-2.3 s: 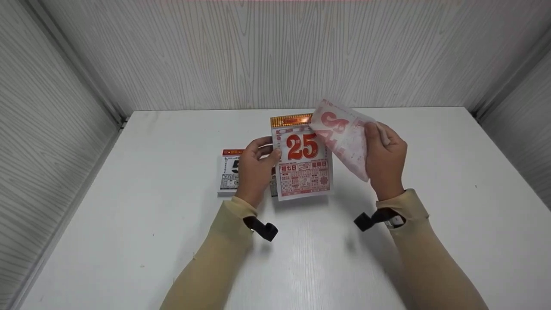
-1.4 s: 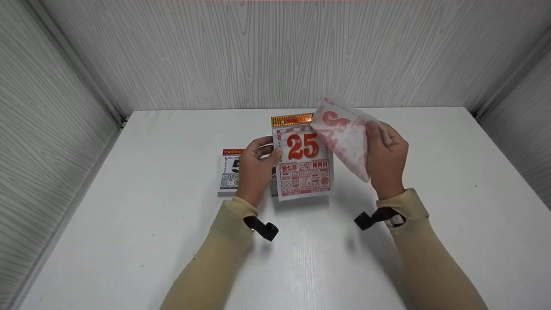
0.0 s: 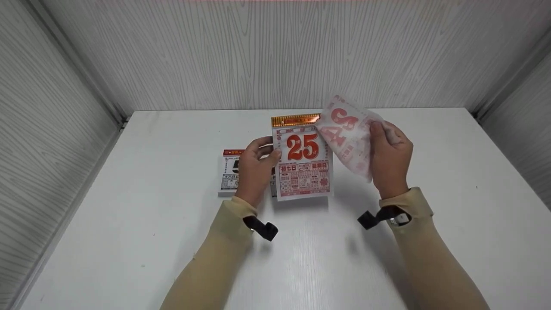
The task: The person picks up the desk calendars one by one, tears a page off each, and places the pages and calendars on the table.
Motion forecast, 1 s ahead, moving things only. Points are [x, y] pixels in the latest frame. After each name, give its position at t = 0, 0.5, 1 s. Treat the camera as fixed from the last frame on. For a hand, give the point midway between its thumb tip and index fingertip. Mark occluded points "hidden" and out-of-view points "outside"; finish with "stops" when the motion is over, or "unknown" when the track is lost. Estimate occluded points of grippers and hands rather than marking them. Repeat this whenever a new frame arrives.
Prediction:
right hand: [367, 117] [373, 116] [379, 114]

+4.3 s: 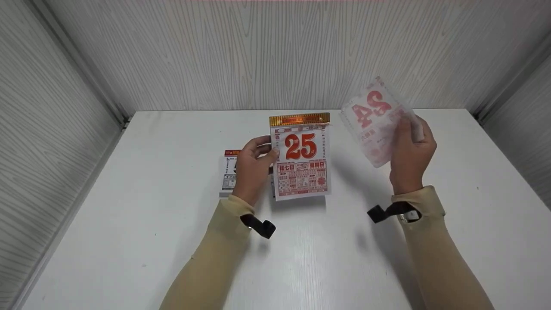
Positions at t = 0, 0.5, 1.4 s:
thin calendar page with red 24: [377, 119] [360, 130] [362, 136]
right hand: [397, 109] [372, 118] [376, 119]

